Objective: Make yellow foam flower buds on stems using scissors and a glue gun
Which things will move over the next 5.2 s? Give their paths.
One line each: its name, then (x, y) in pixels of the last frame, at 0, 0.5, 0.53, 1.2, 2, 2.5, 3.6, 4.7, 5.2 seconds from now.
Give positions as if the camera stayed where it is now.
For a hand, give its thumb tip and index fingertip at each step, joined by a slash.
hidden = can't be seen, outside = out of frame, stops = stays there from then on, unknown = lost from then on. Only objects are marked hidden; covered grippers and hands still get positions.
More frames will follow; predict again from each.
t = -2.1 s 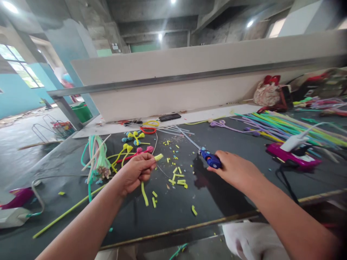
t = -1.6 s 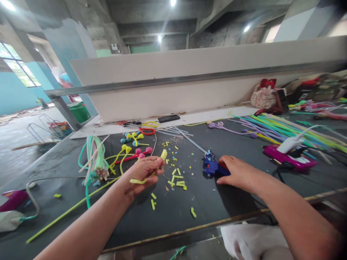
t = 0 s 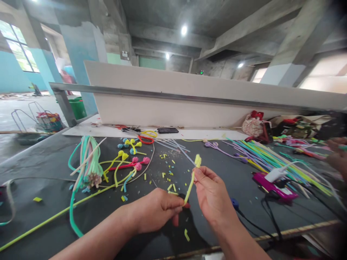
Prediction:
yellow stem with flower bud: (193, 178) (181, 173) (181, 174) (169, 172) (164, 177) (163, 183) (166, 190) (170, 201) (171, 202)
small yellow foam piece: hidden hidden hidden hidden (176, 179) (170, 185) (173, 186) (174, 198) (174, 198)
left hand: (179, 209)/(186, 225) (177, 188)/(179, 197) (176, 189)/(178, 199) (170, 175)/(169, 181) (162, 183)/(161, 186) (157, 186)/(157, 192) (162, 188)/(164, 194) (167, 211)/(166, 216) (166, 213)/(166, 219)
right hand: (194, 169)/(198, 175) (180, 177)/(184, 184) (180, 177)/(183, 184) (175, 181)/(177, 187) (181, 180)/(178, 183) (174, 183)/(174, 188) (179, 184)/(178, 189) (178, 197)/(177, 201) (175, 198)/(175, 202)

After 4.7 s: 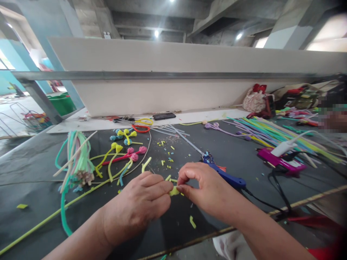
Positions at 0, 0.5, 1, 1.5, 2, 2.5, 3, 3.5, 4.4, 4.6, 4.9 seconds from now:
yellow stem with flower bud: (172, 191) (173, 192) (164, 173) (164, 175) (162, 171) (163, 171) (158, 165) (162, 171) (166, 179) stops
small yellow foam piece: (176, 187) (176, 187) (170, 169) (169, 173) hidden hidden hidden hidden hidden hidden hidden
small yellow foam piece: hidden hidden hidden hidden hidden hidden hidden (181, 166) (172, 178) stops
left hand: (168, 204)/(168, 207) (167, 206)/(168, 211) (160, 177)/(156, 180) (165, 178)/(157, 180) (160, 174)/(156, 176) (155, 174)/(162, 175) (159, 164)/(154, 171) (162, 171)/(158, 175) (162, 180)/(163, 185) stops
right hand: (180, 185)/(180, 190) (177, 186)/(178, 191) (179, 178)/(172, 168) (172, 177)/(171, 175) (171, 181)/(169, 154) (187, 167)/(189, 172) (182, 183)/(179, 186) (187, 166)/(187, 170) (180, 174)/(178, 183) stops

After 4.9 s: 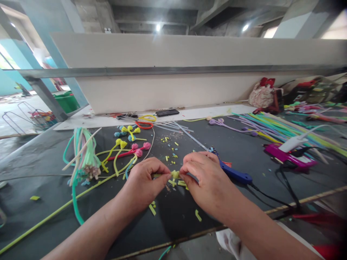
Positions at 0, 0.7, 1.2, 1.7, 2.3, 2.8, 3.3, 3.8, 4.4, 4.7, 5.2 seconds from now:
yellow stem with flower bud: (172, 175) (171, 173) (171, 173) (172, 173) (172, 175) (170, 168) (167, 165) (164, 162) (170, 219) (162, 228) (168, 167)
small yellow foam piece: (177, 173) (176, 171) (175, 172) (176, 172) (175, 172) (184, 164) hidden hidden hidden hidden hidden
small yellow foam piece: hidden hidden hidden hidden hidden hidden (179, 172) (179, 172) (197, 188) (180, 199) (187, 170)
left hand: (168, 174)/(169, 180) (167, 174)/(168, 178) (168, 174)/(168, 178) (167, 174)/(168, 178) (168, 177)/(169, 182) (167, 167)/(165, 171) (164, 164)/(162, 167) (161, 162)/(161, 166) (168, 221)/(161, 221) (162, 226)/(154, 225) (174, 174)/(168, 174)
right hand: (184, 170)/(184, 180) (182, 170)/(183, 178) (183, 171)/(180, 176) (184, 173)/(182, 177) (181, 176)/(180, 182) (198, 162)/(193, 165) (188, 169)/(185, 171) (186, 172)/(186, 176) (198, 189)/(211, 191) (184, 201)/(198, 195) (196, 156)/(188, 143)

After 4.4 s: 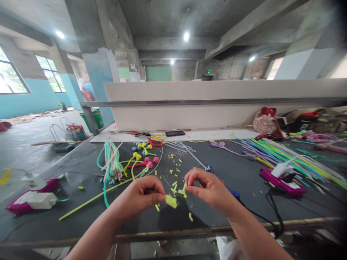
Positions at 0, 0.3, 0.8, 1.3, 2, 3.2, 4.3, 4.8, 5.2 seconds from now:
yellow stem with flower bud: (167, 199) (163, 206) (169, 173) (165, 170) (176, 170) (170, 161) (175, 176) stops
small yellow foam piece: (185, 186) (173, 189) (180, 175) (186, 165) hidden hidden (180, 178) stops
left hand: (166, 198)/(162, 200) (162, 202)/(158, 206) (172, 178)/(169, 179) (172, 161)/(169, 165) (176, 168)/(177, 183) (171, 164)/(168, 167) (173, 178)/(173, 181) (171, 179)/(173, 183) (172, 180)/(174, 184)
right hand: (185, 187)/(193, 189) (175, 189)/(183, 188) (186, 167)/(183, 159) (187, 163)/(192, 166) (176, 168)/(180, 176) (185, 183)/(184, 183) (186, 177)/(186, 181) (185, 177)/(185, 183) (184, 178)/(185, 183)

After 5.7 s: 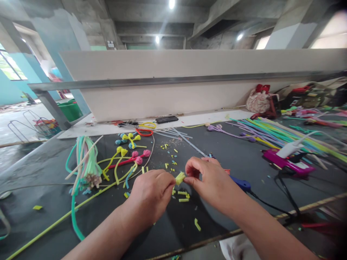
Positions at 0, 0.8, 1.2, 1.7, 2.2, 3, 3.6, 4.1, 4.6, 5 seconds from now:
yellow stem with flower bud: (177, 181) (176, 182) (175, 180) (175, 182) (176, 184) (176, 180) (172, 175) (170, 172) (172, 174) (172, 176)
left hand: (172, 183)/(175, 189) (172, 182)/(173, 187) (173, 182)/(171, 184) (173, 185)/(171, 187) (173, 186)/(173, 189) (175, 182)/(172, 185) (170, 175)/(165, 181) (169, 172)/(162, 177) (170, 175)/(162, 180) (171, 176)/(162, 181)
right hand: (187, 177)/(186, 176) (186, 177)/(177, 173) (185, 178)/(177, 175) (183, 181)/(174, 177) (180, 180)/(177, 182) (181, 171)/(178, 178) (184, 165)/(176, 168) (180, 175)/(174, 167) (180, 176)/(173, 170) (175, 181)/(173, 173)

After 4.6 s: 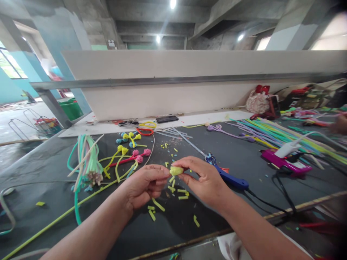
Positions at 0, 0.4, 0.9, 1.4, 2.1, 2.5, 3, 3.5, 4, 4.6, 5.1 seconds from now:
yellow stem with flower bud: (172, 172) (172, 174) (172, 172) (167, 164) (168, 167) (172, 171) stops
small yellow foam piece: hidden hidden hidden hidden (185, 161) (179, 168) (179, 170) (179, 170) (178, 170) (176, 171) (174, 167)
left hand: (171, 173)/(163, 177) (171, 173)/(162, 178) (173, 172)/(168, 177) (167, 165)/(162, 170) (170, 168)/(166, 171) (170, 174)/(170, 178) (170, 174)/(171, 179) (174, 176)/(172, 179) (177, 172)/(169, 178) (176, 173)/(167, 180) (175, 171)/(167, 177)
right hand: (179, 174)/(173, 168) (175, 178)/(173, 171) (178, 175)/(175, 173) (185, 172)/(176, 167) (188, 162)/(187, 166) (184, 171)/(184, 174) (186, 169)/(184, 175) (187, 169)/(184, 175) (187, 172)/(184, 179) (186, 176)/(182, 183) (190, 163)/(187, 162)

